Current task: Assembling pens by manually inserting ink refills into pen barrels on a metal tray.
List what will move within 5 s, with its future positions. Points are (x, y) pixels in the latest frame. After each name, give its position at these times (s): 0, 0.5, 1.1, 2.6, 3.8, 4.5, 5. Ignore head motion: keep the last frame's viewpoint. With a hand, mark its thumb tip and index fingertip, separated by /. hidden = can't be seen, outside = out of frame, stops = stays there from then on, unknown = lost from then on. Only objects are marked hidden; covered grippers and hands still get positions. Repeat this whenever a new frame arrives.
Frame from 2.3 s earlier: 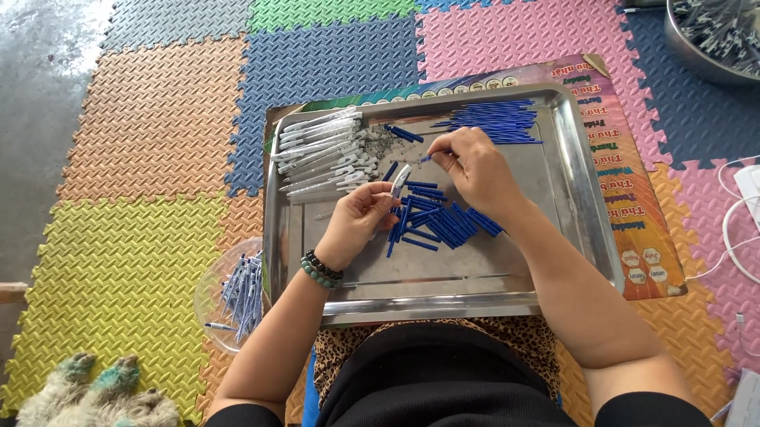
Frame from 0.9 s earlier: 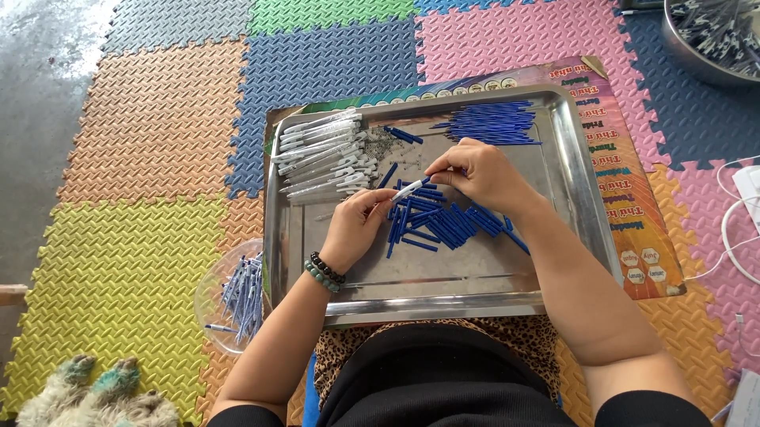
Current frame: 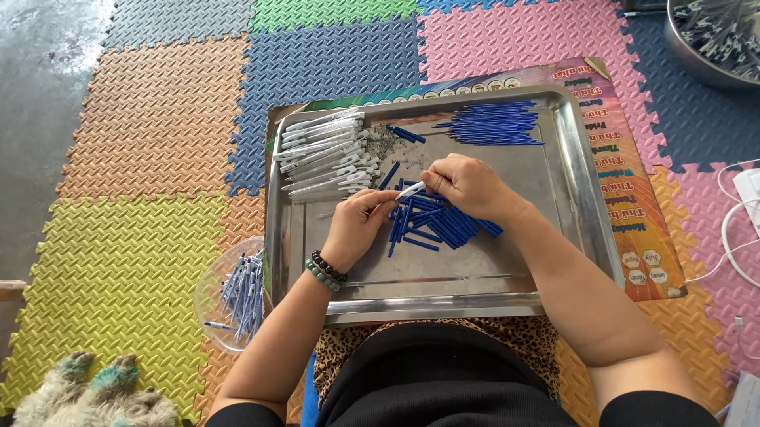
white and clear pen barrel: (406, 193) (409, 194) (364, 182) hidden hidden hidden hidden
left hand: (392, 203)/(399, 193) (392, 205)/(400, 192) (348, 192)/(355, 180) (391, 181)/(400, 170) (391, 191)/(399, 180) stops
right hand: (424, 169)/(433, 193) (426, 167)/(440, 202) (433, 164)/(436, 166) (442, 143)/(442, 143) (448, 160)/(446, 149) (488, 160)/(494, 161) (459, 162)/(449, 157)

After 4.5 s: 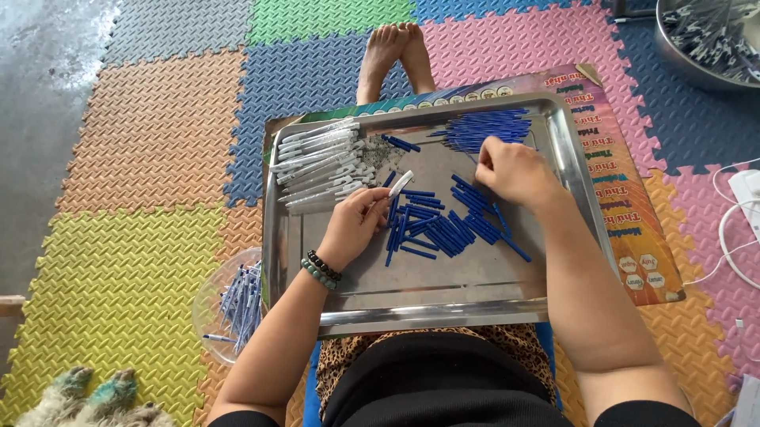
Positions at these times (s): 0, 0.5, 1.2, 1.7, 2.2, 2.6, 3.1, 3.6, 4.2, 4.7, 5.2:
white and clear pen barrel: (398, 186) (396, 186) (405, 194) (410, 200) (386, 185) (392, 191) (400, 198) (400, 200) (402, 200) stops
thin blue ink refill: hidden (429, 170) (420, 182) hidden hidden hidden hidden hidden hidden hidden hidden
left hand: (382, 202)/(391, 191) (381, 202)/(390, 191) (387, 211)/(395, 199) (396, 216)/(406, 206) (382, 203)/(386, 182) (385, 211)/(388, 189) (386, 212)/(394, 194) (385, 211)/(395, 193) (387, 213)/(395, 200) stops
right hand: (481, 169)/(487, 169) (452, 172)/(442, 167) (427, 178)/(420, 179) (424, 173)/(435, 157) (421, 198)/(423, 197) (428, 183)/(432, 180) (432, 174)/(425, 171) (432, 177)/(429, 176) (420, 187)/(420, 189) (419, 179)/(427, 197) (418, 171)/(428, 196)

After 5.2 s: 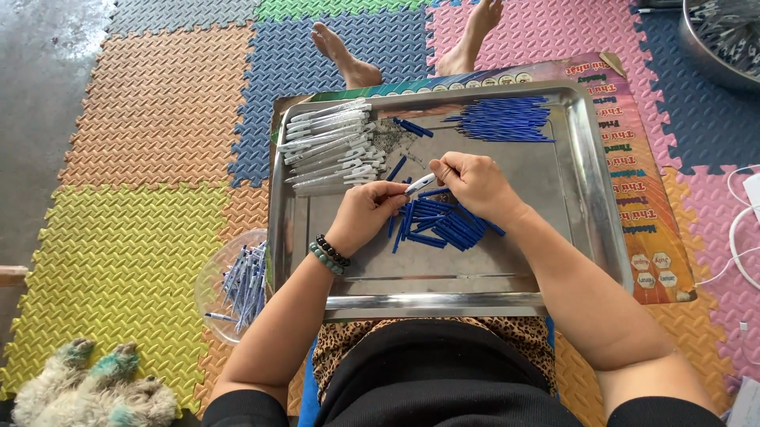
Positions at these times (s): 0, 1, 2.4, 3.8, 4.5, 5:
white and clear pen barrel: (417, 185) (356, 167) hidden hidden hidden hidden
white and clear pen barrel: hidden hidden (377, 149) (396, 156) (379, 155) (382, 174)
left hand: (401, 201)/(408, 189) (338, 179)/(348, 165) (362, 172)/(368, 157) (389, 182)/(389, 168) (382, 172)/(378, 161) (359, 168)/(367, 176)
right hand: (432, 160)/(440, 186) (471, 133)/(472, 138) (499, 135)/(498, 137) (445, 147)/(443, 144) (432, 156)/(436, 154) (465, 133)/(465, 133)

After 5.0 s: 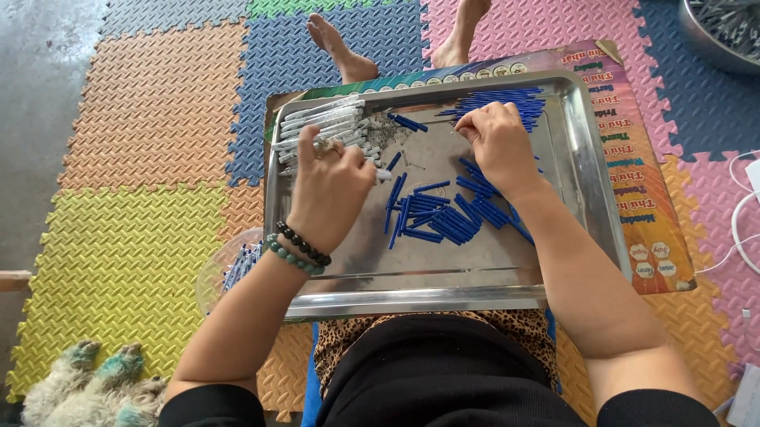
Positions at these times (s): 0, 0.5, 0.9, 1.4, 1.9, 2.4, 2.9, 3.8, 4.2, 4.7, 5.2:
white and clear pen barrel: (375, 172) (373, 178) (387, 171) (376, 144) (405, 161) (405, 164) (398, 161) (400, 167) (407, 174) (395, 164) (404, 170)
left hand: (352, 166)/(360, 174) (347, 171)/(356, 178) (374, 170)/(374, 169) (346, 150)/(362, 134) (380, 173)/(394, 158) (384, 178)/(396, 162) (391, 182)/(397, 169) (390, 189)/(395, 176) (393, 195)/(401, 181) (385, 183)/(391, 171) (389, 192)/(395, 179)
right hand: (460, 128)/(460, 128) (456, 129)/(449, 128) (427, 154)/(426, 157) (443, 141)/(441, 141) (438, 145)/(438, 140) (434, 147)/(436, 145) (439, 144)/(438, 139) (449, 130)/(442, 130) (428, 154)/(418, 153) (442, 163)/(442, 162) (443, 146)/(441, 147)

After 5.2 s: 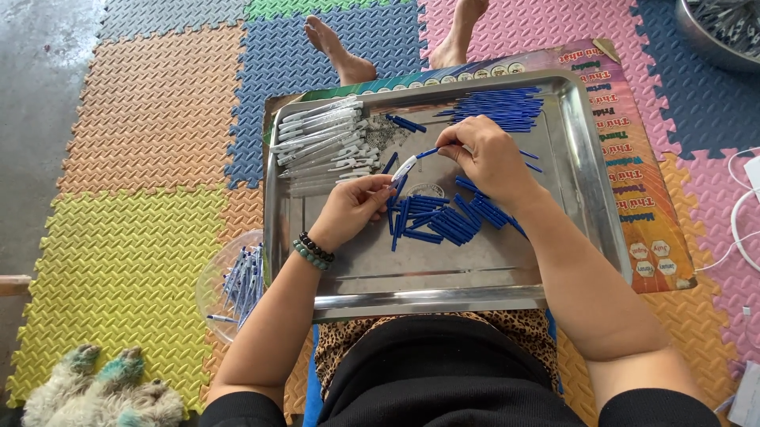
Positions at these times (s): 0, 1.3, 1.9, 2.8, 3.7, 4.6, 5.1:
white and clear pen barrel: hidden hidden hidden hidden (395, 161) (412, 167) (404, 165)
thin blue ink refill: (526, 164) (526, 164) (526, 164) (526, 164) (526, 164) (499, 154) (489, 150)
left hand: (386, 193)/(392, 180) (389, 195)/(394, 182) (389, 195)/(393, 181) (211, 244)/(203, 235) (382, 188)/(384, 174) (406, 195)/(405, 179) (397, 192)/(395, 178)
right hand: (440, 146)/(437, 148) (427, 157)/(426, 155) (424, 156)/(424, 158) (428, 163)/(432, 162) (439, 137)/(442, 126) (461, 140)/(458, 133) (503, 141)/(504, 140)

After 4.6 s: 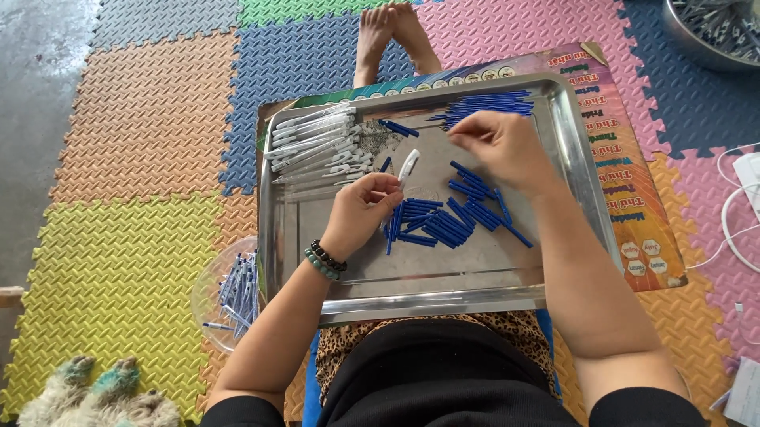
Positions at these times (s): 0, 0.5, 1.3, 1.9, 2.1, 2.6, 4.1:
short blue pen plunger: hidden hidden hidden hidden (437, 155) (430, 150) (420, 166)
thin blue ink refill: (489, 156) (481, 153) (425, 161) hidden hidden hidden hidden
left hand: (399, 199)/(398, 182) (390, 196)/(388, 182) (391, 200)/(394, 185) (389, 198)/(389, 184) (392, 200)/(392, 186) (393, 200)/(394, 186) (384, 192)/(387, 184)
right hand: (452, 143)/(449, 136) (494, 143)/(495, 142) (432, 151)/(429, 149) (448, 160)/(449, 155) (443, 132)/(445, 124) (442, 130)/(448, 127) (421, 166)/(422, 162)

